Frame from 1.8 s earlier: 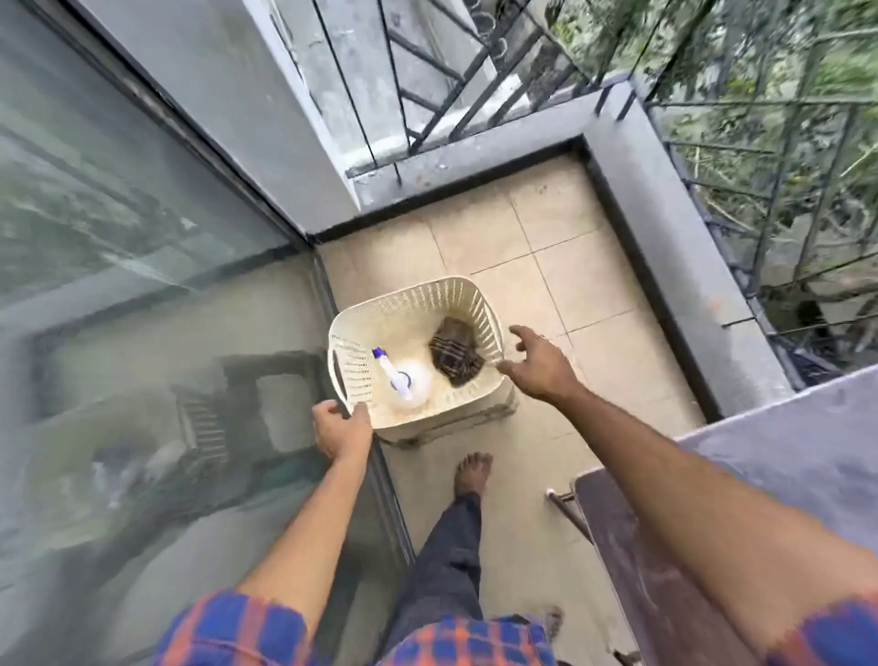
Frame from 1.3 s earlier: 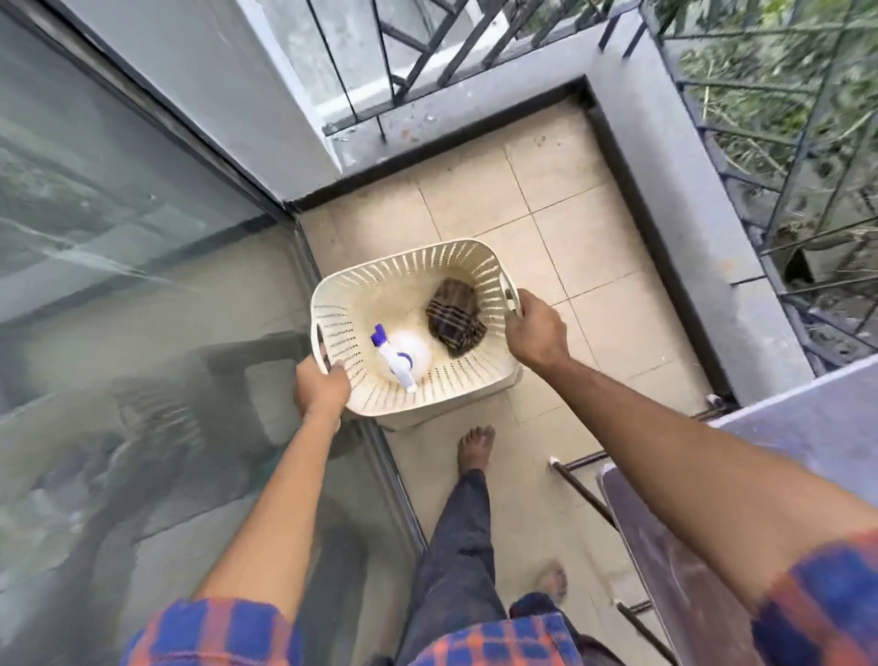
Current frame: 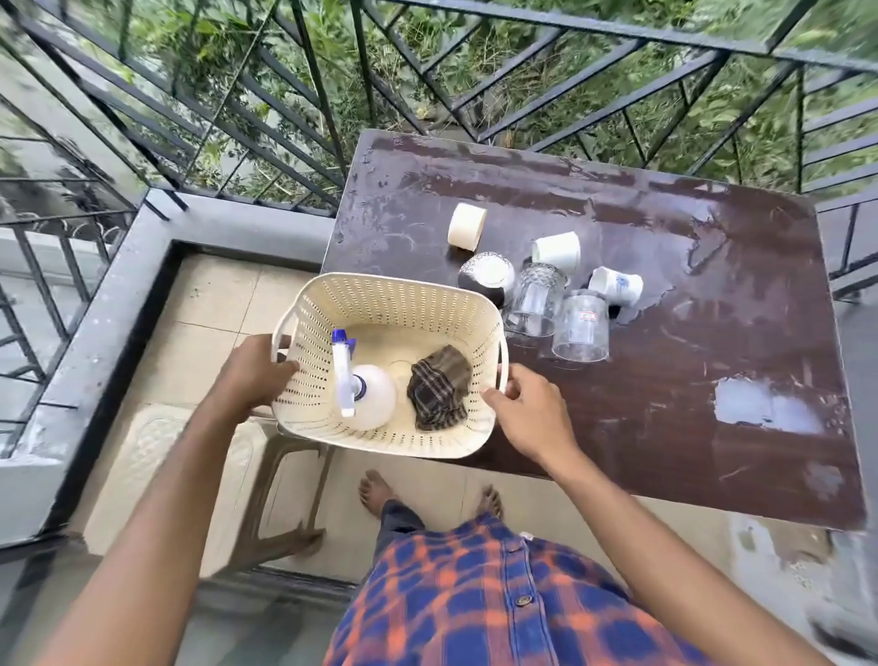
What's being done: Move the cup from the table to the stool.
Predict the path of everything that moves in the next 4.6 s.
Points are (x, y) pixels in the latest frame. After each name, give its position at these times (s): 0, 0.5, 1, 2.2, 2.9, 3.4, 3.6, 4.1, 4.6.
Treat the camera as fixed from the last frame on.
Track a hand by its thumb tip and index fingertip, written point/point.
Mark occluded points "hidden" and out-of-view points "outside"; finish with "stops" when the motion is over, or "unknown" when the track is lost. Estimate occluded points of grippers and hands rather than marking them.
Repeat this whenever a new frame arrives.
cream plastic basket: (391, 364) (381, 381) stops
patterned clear glass: (535, 299) (535, 299) (535, 299) (584, 304) outside (36, 535) (125, 530) (119, 516) (94, 511)
clear glass with logo: (582, 325) (582, 325) (587, 322) (671, 347) (247, 173) (77, 461) (159, 469) (152, 463) (120, 467)
left hand: (288, 371)/(302, 360) (324, 300)/(323, 282) (536, 294)/(538, 288) (615, 317)/(563, 284) outside (47, 520)/(18, 524) (145, 517)/(109, 519) (134, 512)/(94, 514) (112, 506)/(72, 501)
right hand: (487, 389)/(502, 400) (511, 373)/(513, 373) (602, 325)/(615, 325) (672, 356)/(699, 317) (233, 202)/(227, 96) (69, 494)/(38, 450) (157, 491)/(134, 459) (148, 483)/(123, 456) (118, 483)/(88, 461)

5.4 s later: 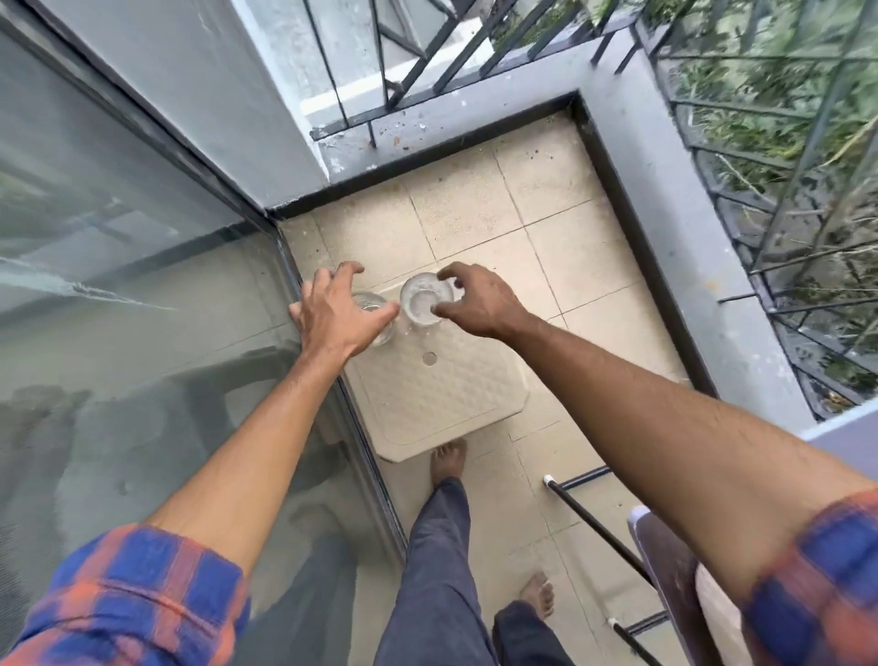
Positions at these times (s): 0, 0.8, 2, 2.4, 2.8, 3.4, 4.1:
plain white teacup: outside outside outside outside (463, 355) (394, 393) (390, 373)
small white cup with blue print: outside outside outside outside (646, 292) (461, 358) (452, 353)
left hand: (395, 301)/(361, 269) outside outside outside (561, 389)/(460, 320) (419, 412)/(389, 378) (397, 407)/(363, 377)
right hand: (435, 309)/(440, 278) outside outside outside (610, 340)/(619, 230) (453, 378)/(462, 339) (445, 373)/(467, 316)

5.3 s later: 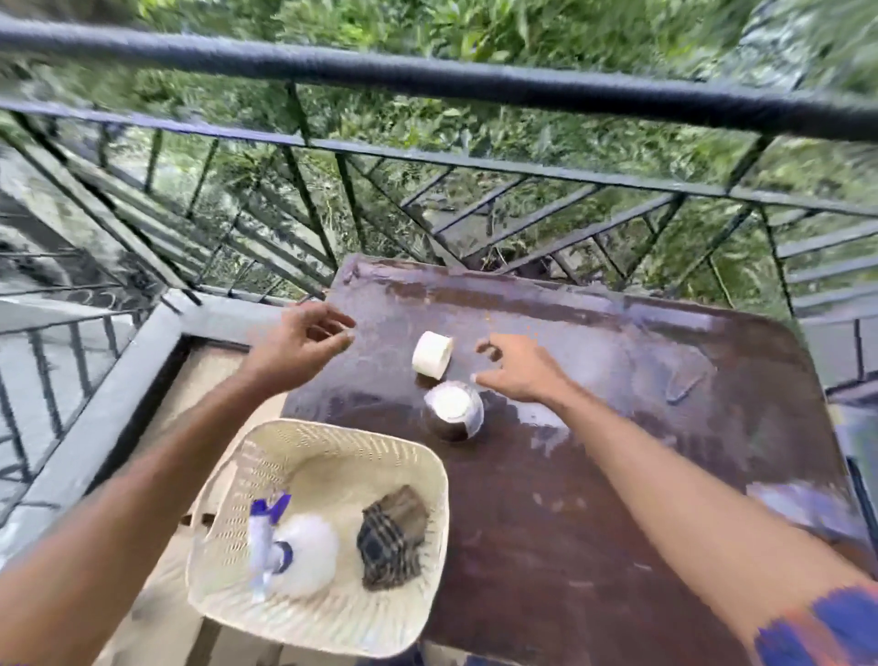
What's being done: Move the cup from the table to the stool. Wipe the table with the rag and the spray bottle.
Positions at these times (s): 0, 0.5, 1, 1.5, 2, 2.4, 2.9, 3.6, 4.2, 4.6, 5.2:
small cream cup: (432, 354) (440, 362) (410, 312) (311, 328) outside outside outside outside outside stops
black bowl with white interior: (453, 409) (442, 408) (473, 373) (423, 343) (58, 396) outside (162, 622) (162, 619) (154, 619) stops
left hand: (355, 342)/(354, 332) (438, 389)/(461, 334) (423, 331)/(408, 293) (331, 356)/(308, 309) (9, 621)/outside outside outside outside outside outside (238, 585)/(254, 508)
right hand: (474, 382)/(479, 357) (420, 435)/(445, 378) (452, 370)/(486, 345) (405, 348)/(446, 335) (35, 447)/(67, 368) outside outside/(186, 580) (171, 657)/(160, 579) (149, 642)/(162, 562) outside (336, 507)/(343, 498)

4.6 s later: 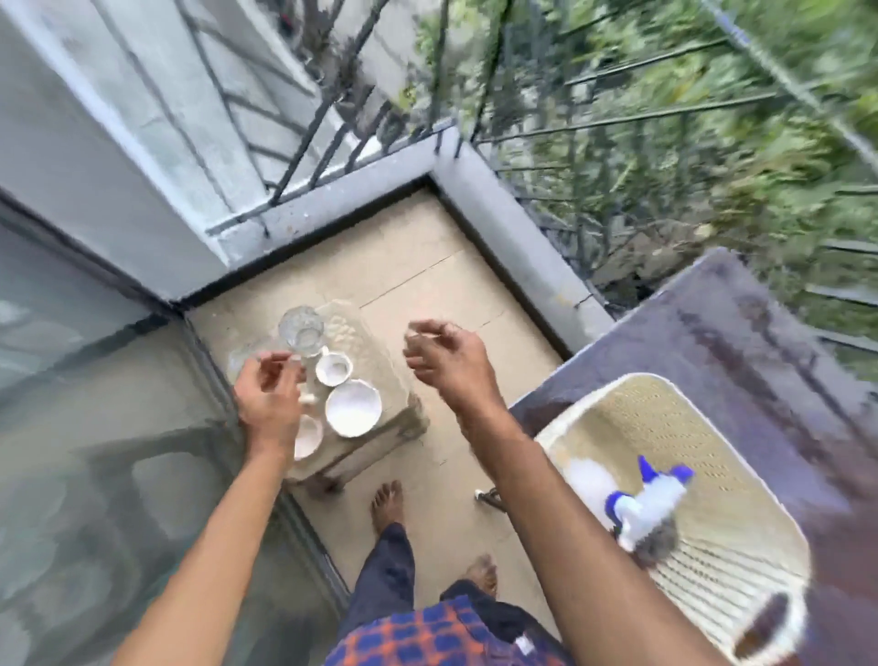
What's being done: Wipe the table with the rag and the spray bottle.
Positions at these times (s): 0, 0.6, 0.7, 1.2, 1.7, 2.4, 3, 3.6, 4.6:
white spray bottle with blue trigger: (610, 501) (610, 501) (610, 501) (628, 509) (691, 473) outside outside outside outside
dark plaid rag: (656, 542) (656, 542) (656, 542) (624, 537) (725, 526) outside outside outside outside
left hand: (295, 360)/(292, 360) (627, 528)/(656, 468) (635, 535)/(652, 466) (692, 540)/(686, 477) (799, 432)/(773, 403) outside outside outside outside
right hand: (406, 335)/(407, 328) (734, 533)/(729, 524) (685, 548)/(685, 545) (631, 528)/(652, 512) (737, 514)/(731, 498) outside outside outside outside

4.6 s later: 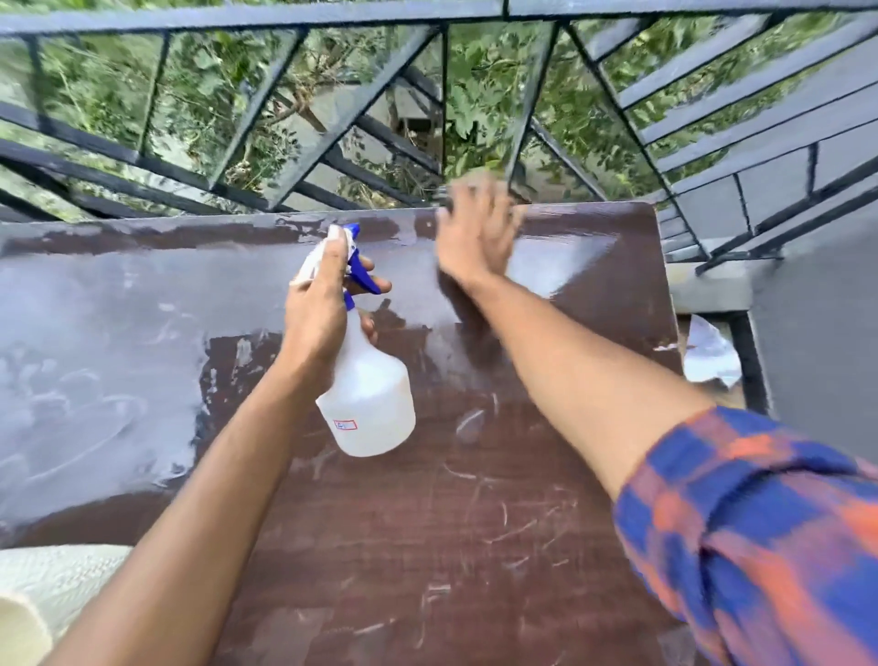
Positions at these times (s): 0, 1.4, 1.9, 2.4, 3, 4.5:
white spray bottle with blue trigger: (362, 383) (356, 399) (322, 441) (302, 499) (301, 533) outside
dark plaid rag: (476, 196) (619, 245) (530, 286) (498, 331) (407, 361) (643, 516)
left hand: (335, 225)/(368, 255) (345, 242)/(375, 256) (301, 276)/(342, 305) (285, 336)/(319, 346) (288, 357)/(326, 362) (403, 574)/(424, 589)
right hand: (445, 215)/(460, 186) (617, 272)/(632, 240) (499, 306)/(526, 275) (495, 364)/(503, 329) (390, 397)/(401, 358) (637, 507)/(643, 466)

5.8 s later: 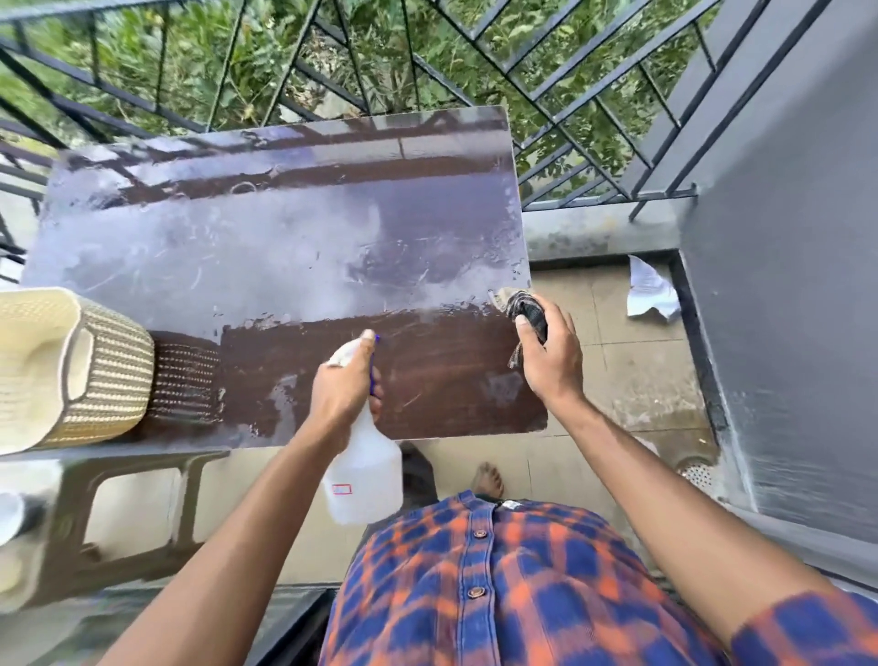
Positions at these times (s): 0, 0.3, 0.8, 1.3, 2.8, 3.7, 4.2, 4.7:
white spray bottle with blue trigger: (362, 460) (290, 491) (248, 570) (287, 577) (396, 529) (364, 441) (370, 444) (378, 443)
dark plaid rag: (524, 319) (462, 325) (434, 353) (451, 393) (552, 377) (495, 253) (499, 382) (508, 393)
left hand: (370, 331)/(383, 355) (259, 359)/(280, 378) (233, 421)/(254, 429) (310, 425)/(324, 463) (452, 402)/(456, 440) (366, 314)/(383, 325) (365, 317)/(383, 330) (374, 315)/(388, 321)
right hand: (522, 320)/(529, 299) (461, 326)/(466, 303) (432, 357)/(435, 330) (451, 398)/(454, 371) (551, 374)/(561, 354) (495, 277)/(495, 249) (517, 405)/(492, 382) (524, 421)/(502, 389)

